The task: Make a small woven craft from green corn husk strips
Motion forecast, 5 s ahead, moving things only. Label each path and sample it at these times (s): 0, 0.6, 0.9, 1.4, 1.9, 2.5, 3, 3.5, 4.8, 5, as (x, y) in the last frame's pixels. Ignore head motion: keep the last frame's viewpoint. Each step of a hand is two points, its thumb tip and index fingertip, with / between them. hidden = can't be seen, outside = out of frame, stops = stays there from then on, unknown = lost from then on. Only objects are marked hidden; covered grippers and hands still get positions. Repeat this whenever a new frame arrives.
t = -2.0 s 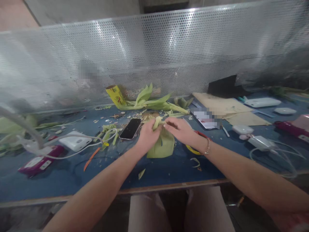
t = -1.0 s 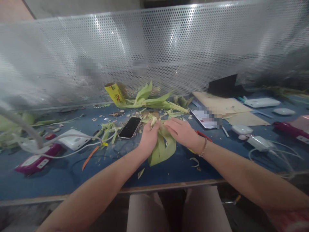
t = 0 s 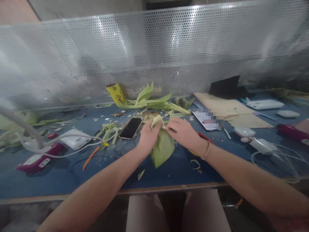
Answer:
green corn husk craft piece: (162, 144) (162, 141) (163, 141) (157, 137) (145, 128) (163, 138) (163, 130) (157, 128) (166, 131) (168, 130)
left hand: (162, 122)/(161, 126) (162, 122)/(159, 121) (162, 122)/(159, 127) (150, 115)/(149, 119) (136, 111)/(136, 113) (164, 118)/(161, 118) (164, 122)/(163, 121) (152, 117)/(153, 118) unknown
right hand: (165, 127)/(168, 133) (162, 130)/(164, 133) (167, 128)/(169, 134) (167, 137)/(161, 138) (171, 140)/(163, 140) (162, 130)/(164, 126) (167, 121)/(168, 120) (168, 125)/(170, 119) (167, 124)/(168, 127) (169, 120)/(171, 122)

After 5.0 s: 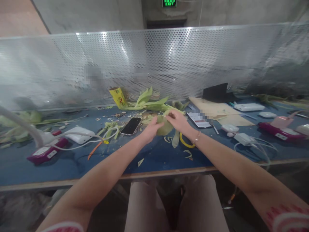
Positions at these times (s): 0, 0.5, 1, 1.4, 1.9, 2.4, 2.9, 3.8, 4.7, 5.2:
green corn husk craft piece: (164, 126) (159, 122) (153, 126) (155, 125) (156, 117) (163, 121) (167, 115) hidden (126, 104) (134, 105)
left hand: (165, 122)/(164, 119) (157, 123)/(159, 119) (140, 130)/(140, 129) (143, 129)/(142, 129) (150, 115)/(147, 121) (168, 124)/(161, 131) (167, 129)/(159, 133) unknown
right hand: (165, 117)/(167, 119) (167, 126)/(165, 123) (171, 126)/(169, 125) (176, 119)/(172, 119) (166, 124)/(169, 131) (158, 124)/(158, 128) (161, 120)/(163, 116) (184, 104)/(186, 103) (187, 103)/(186, 103) (144, 125)/(143, 126)

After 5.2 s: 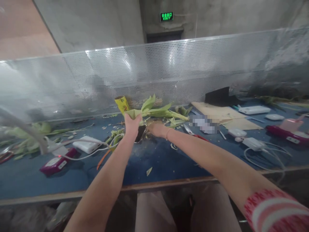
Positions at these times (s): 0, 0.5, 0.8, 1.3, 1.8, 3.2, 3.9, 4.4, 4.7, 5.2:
green corn husk craft piece: (140, 113) (148, 114) (164, 122) (165, 126) (162, 127) (168, 132) (165, 127) (162, 122) (165, 127) (167, 123)
right hand: (150, 132)/(149, 133) (173, 119)/(174, 122) (168, 128)/(165, 126) (169, 122)/(175, 125) (165, 129)/(169, 130) (170, 130)/(163, 129) (174, 133)/(169, 134) (164, 136)/(158, 127) (168, 134)/(177, 140) (175, 127)/(176, 130)

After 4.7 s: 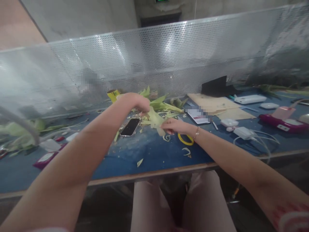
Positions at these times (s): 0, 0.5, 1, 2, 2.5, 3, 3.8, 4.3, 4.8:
green corn husk craft piece: (155, 121) (157, 117) (163, 109) (164, 121) (168, 123) (168, 125) (167, 123) (166, 123) (165, 122)
right hand: (158, 128)/(167, 132) (165, 120)/(166, 123) (159, 126)/(156, 127) (162, 117)/(160, 119) (164, 115)/(161, 118) (166, 112)/(165, 116) (164, 114)/(162, 116) (161, 119)/(160, 122) (161, 122)/(159, 124)

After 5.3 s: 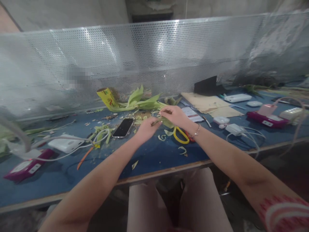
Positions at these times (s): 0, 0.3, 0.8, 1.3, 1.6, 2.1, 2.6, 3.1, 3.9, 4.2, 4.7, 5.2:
green corn husk craft piece: (166, 122) (166, 125) (165, 125) (154, 118) (155, 118) (156, 116) (155, 116) stops
left hand: (161, 123)/(160, 127) (160, 123)/(161, 124) (158, 124)/(160, 123) (149, 117)/(148, 119) (153, 116)/(152, 119) (155, 119)/(155, 120) (156, 120)/(157, 120) (158, 120)/(156, 121) (157, 120)/(156, 121) (156, 120)/(156, 122) (156, 120)/(158, 121) (158, 120)/(159, 120)

